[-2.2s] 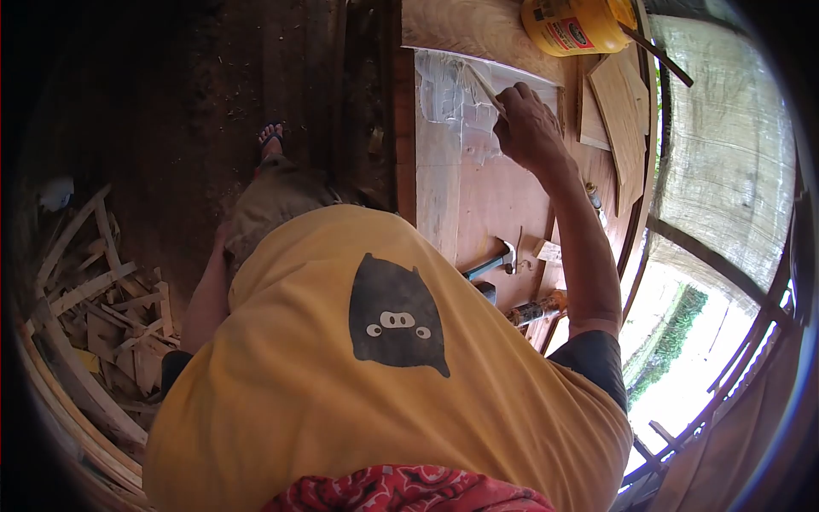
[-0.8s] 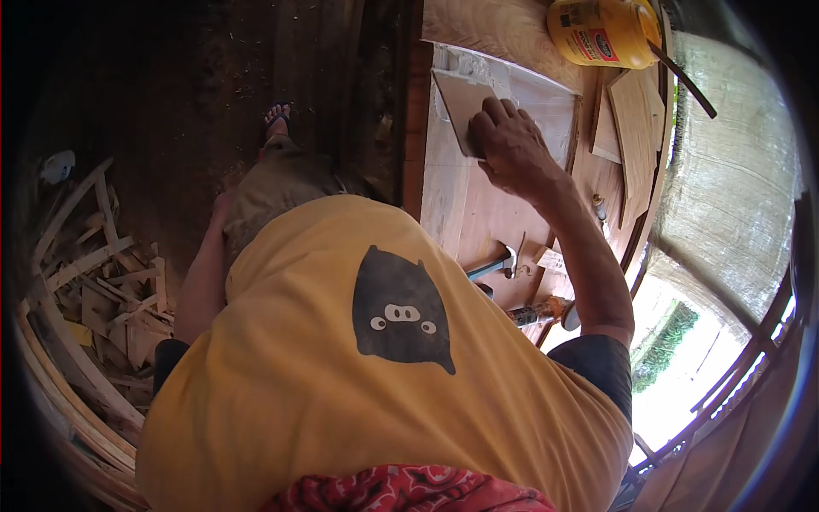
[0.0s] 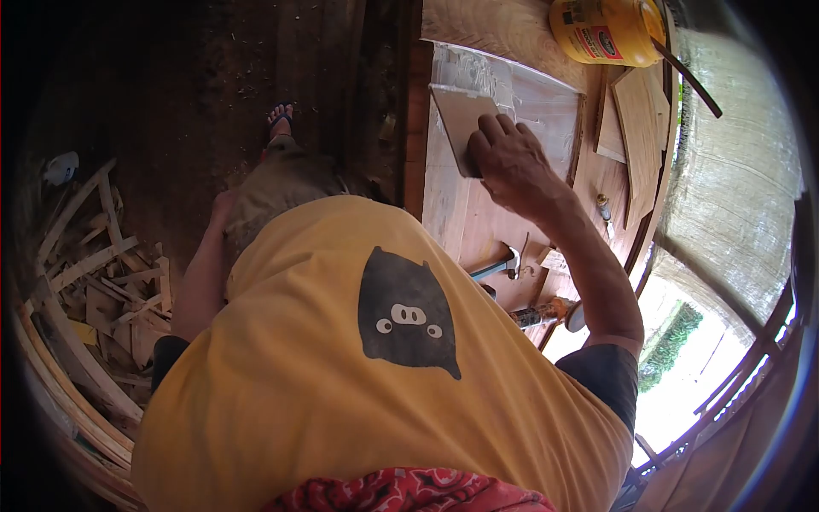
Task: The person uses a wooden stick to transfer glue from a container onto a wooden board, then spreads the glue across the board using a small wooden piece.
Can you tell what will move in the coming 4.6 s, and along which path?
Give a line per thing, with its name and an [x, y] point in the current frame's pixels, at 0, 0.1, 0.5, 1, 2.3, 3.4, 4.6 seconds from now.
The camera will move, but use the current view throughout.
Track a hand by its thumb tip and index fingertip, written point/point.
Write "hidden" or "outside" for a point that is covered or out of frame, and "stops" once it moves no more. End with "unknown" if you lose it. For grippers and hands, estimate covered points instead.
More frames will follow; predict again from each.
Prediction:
small flat wooden spreader: [466, 125] [466, 158] [473, 122] [490, 159] [495, 118] [473, 72] [470, 197]
left hand: [238, 190]/[238, 192] [239, 192]/[239, 194] [234, 183]/[236, 182] [246, 149]/[247, 148] [385, 166]/[407, 153] [234, 189]/[230, 181] [242, 192]/[240, 188]
right hand: [489, 165]/[484, 151] [489, 197]/[483, 182] [492, 160]/[487, 148] [504, 201]/[505, 184] [509, 160]/[511, 139] [493, 104]/[496, 90] [492, 229]/[489, 218]

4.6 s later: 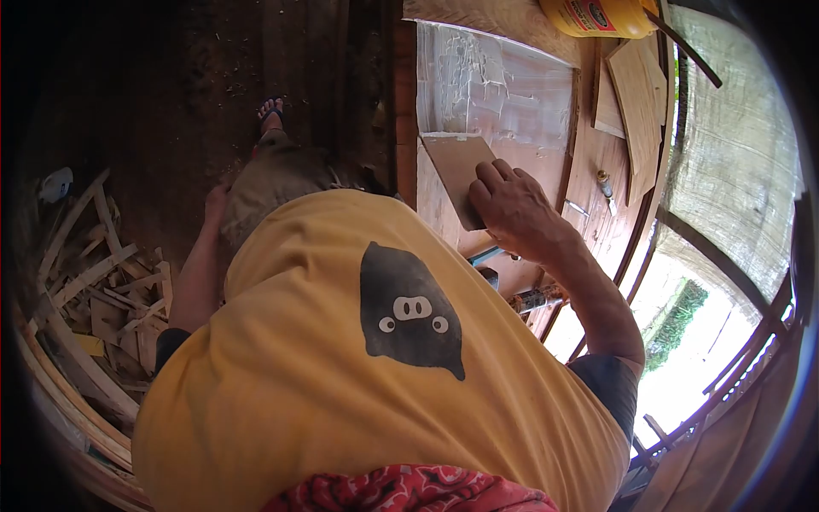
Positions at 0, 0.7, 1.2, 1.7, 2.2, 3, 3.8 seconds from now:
small flat wooden spreader: [463, 177] [470, 186] [462, 182] [510, 114] [530, 69] [508, 94] [506, 65]
left hand: [235, 189]/[233, 186] [236, 183]/[235, 176] [236, 184]/[235, 180] [235, 180]/[233, 176] [232, 172]/[229, 168] [232, 193]/[229, 190] [230, 209]/[227, 209]
right hand: [488, 209]/[484, 197] [492, 221]/[491, 210] [475, 225]/[476, 215] [518, 148]/[520, 135] [542, 94]/[545, 83] [527, 134]/[525, 109] [535, 103]/[528, 78]

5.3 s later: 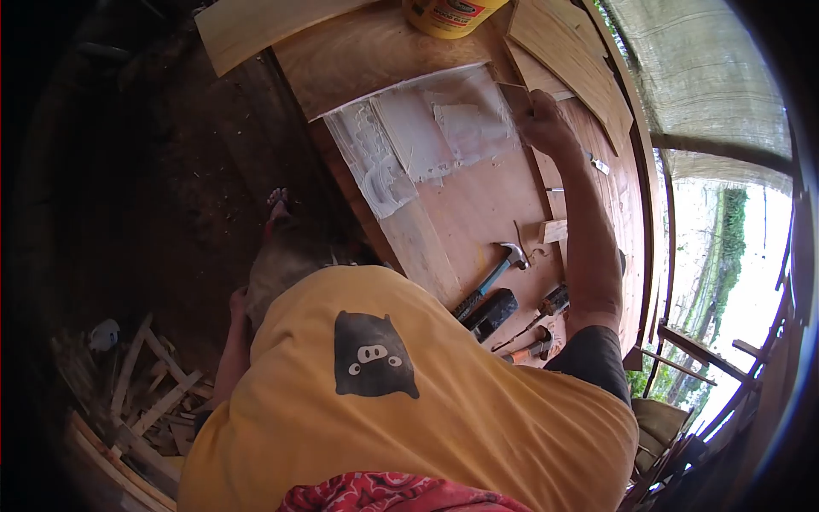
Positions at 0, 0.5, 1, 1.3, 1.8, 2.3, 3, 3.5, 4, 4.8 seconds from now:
small flat wooden spreader: [516, 101] [500, 69] [501, 45] [500, 53] [378, 90] [352, 97] [524, 102] [524, 114] [499, 124] [461, 133]
left hand: [254, 288]/[251, 287] [225, 213]/[226, 213] [223, 191]/[223, 191] [222, 190]/[221, 190] [219, 183]/[219, 183] [216, 169]/[216, 169] [216, 180]/[216, 181] [226, 199]/[226, 199] [230, 201]/[229, 201] [230, 205]/[229, 203]
right hand: [522, 111]/[525, 101] [511, 61]/[521, 67] [492, 63]/[503, 66] [496, 53]/[509, 66] [382, 119]/[381, 105] [346, 125]/[357, 112] [531, 108]/[537, 107] [526, 121]/[534, 128] [509, 134]/[512, 134] [467, 140]/[480, 135]

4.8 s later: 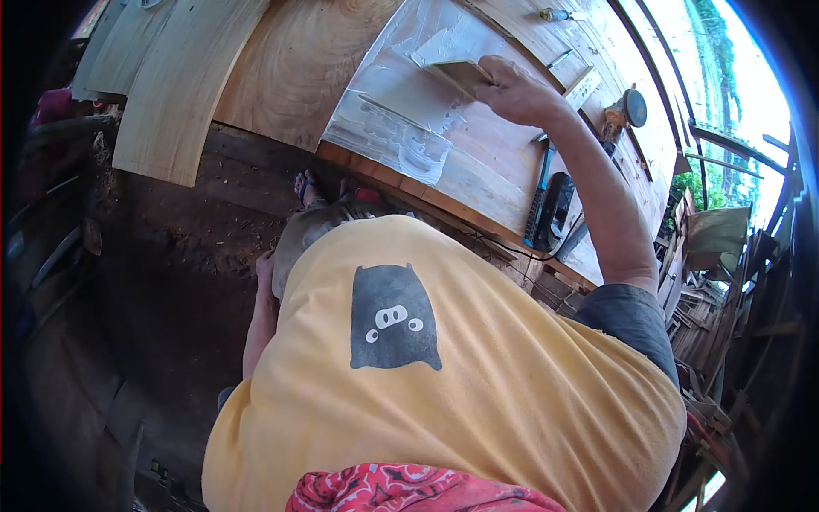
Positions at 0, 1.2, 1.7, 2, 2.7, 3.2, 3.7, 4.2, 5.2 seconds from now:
small flat wooden spreader: [463, 77] [474, 150] [514, 30] [507, 15] [490, 35] [458, 74] [472, 82] [491, 102] [472, 96]
left hand: [277, 249]/[274, 248] [268, 247]/[266, 245] [273, 254]/[271, 252] [268, 265]/[266, 263] [266, 251]/[266, 249] [268, 257]/[266, 254] [253, 240]/[250, 242] [246, 248]/[246, 248] [240, 242]/[241, 241]
right hand: [476, 84]/[479, 68] [491, 196]/[484, 162] [532, 35]/[531, 21] [520, 20]/[520, 8] [495, 41]/[499, 35] [475, 88]/[482, 81] [481, 87]/[488, 84] [496, 88]/[505, 96] [479, 85]/[483, 93]

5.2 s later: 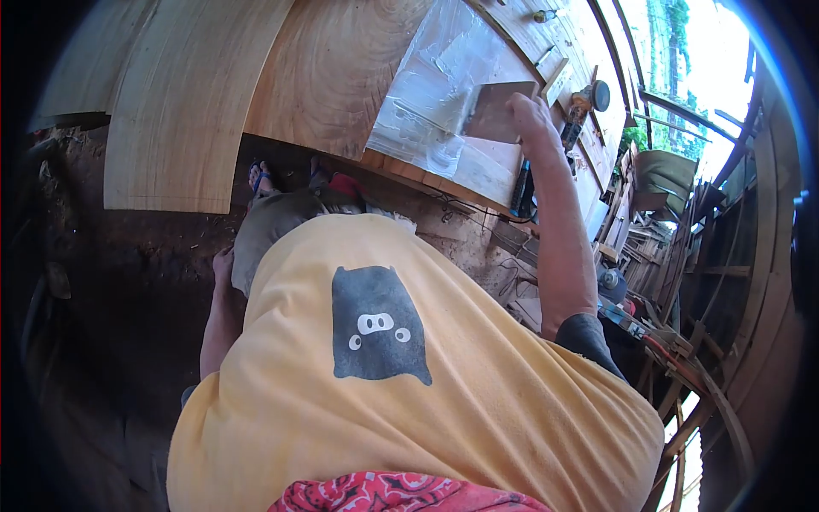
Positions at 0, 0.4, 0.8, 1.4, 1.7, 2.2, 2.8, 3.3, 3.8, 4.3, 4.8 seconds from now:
small flat wooden spreader: [499, 111] [510, 110] [460, 155] [453, 174] [455, 168] [472, 137] [511, 140] [517, 143] [524, 109] [511, 60] [507, 55]
left hand: [234, 245]/[232, 244] [231, 245]/[230, 245] [226, 244]/[224, 244] [221, 239]/[218, 237] [220, 231]/[219, 229] [226, 229]/[226, 229] [223, 239]/[221, 236] [227, 233]/[225, 231] [231, 238]/[226, 237] [237, 237]/[233, 236] [244, 240]/[242, 240]
right hand: [509, 106]/[506, 108] [514, 115]/[516, 112] [466, 200]/[471, 176] [452, 219]/[457, 194] [453, 213]/[459, 189] [486, 164]/[492, 151] [531, 152]/[531, 142] [537, 148]/[534, 142] [540, 107]/[539, 105] [520, 72]/[524, 63] [521, 75]/[527, 69]

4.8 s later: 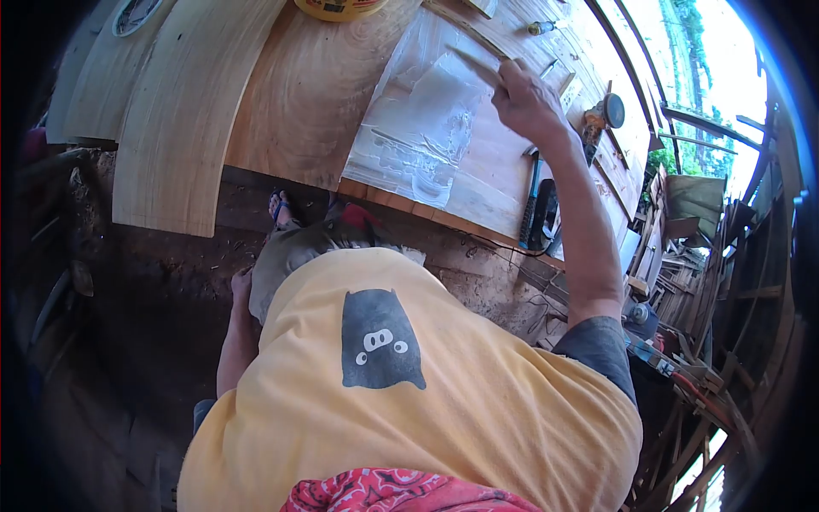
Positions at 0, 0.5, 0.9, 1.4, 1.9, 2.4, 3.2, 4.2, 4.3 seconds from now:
small flat wooden spreader: [481, 67] [448, 116] [469, 24] [459, 3] [479, 17] [451, 79] [485, 22] [494, 28] [484, 19]
left hand: [252, 265]/[251, 265] [258, 273]/[256, 273] [248, 271]/[251, 270] [255, 279]/[254, 278] [265, 290]/[262, 290] [262, 282]/[259, 281] [264, 286]/[262, 285] [266, 280]/[263, 279] [265, 276]/[262, 276]
right hand: [500, 87]/[506, 79] [483, 132]/[486, 116] [485, 31]/[487, 23] outside [488, 15]/[488, 7] [478, 82]/[472, 67] [495, 21]/[489, 13] [510, 28]/[499, 15] [493, 17]/[486, 9]

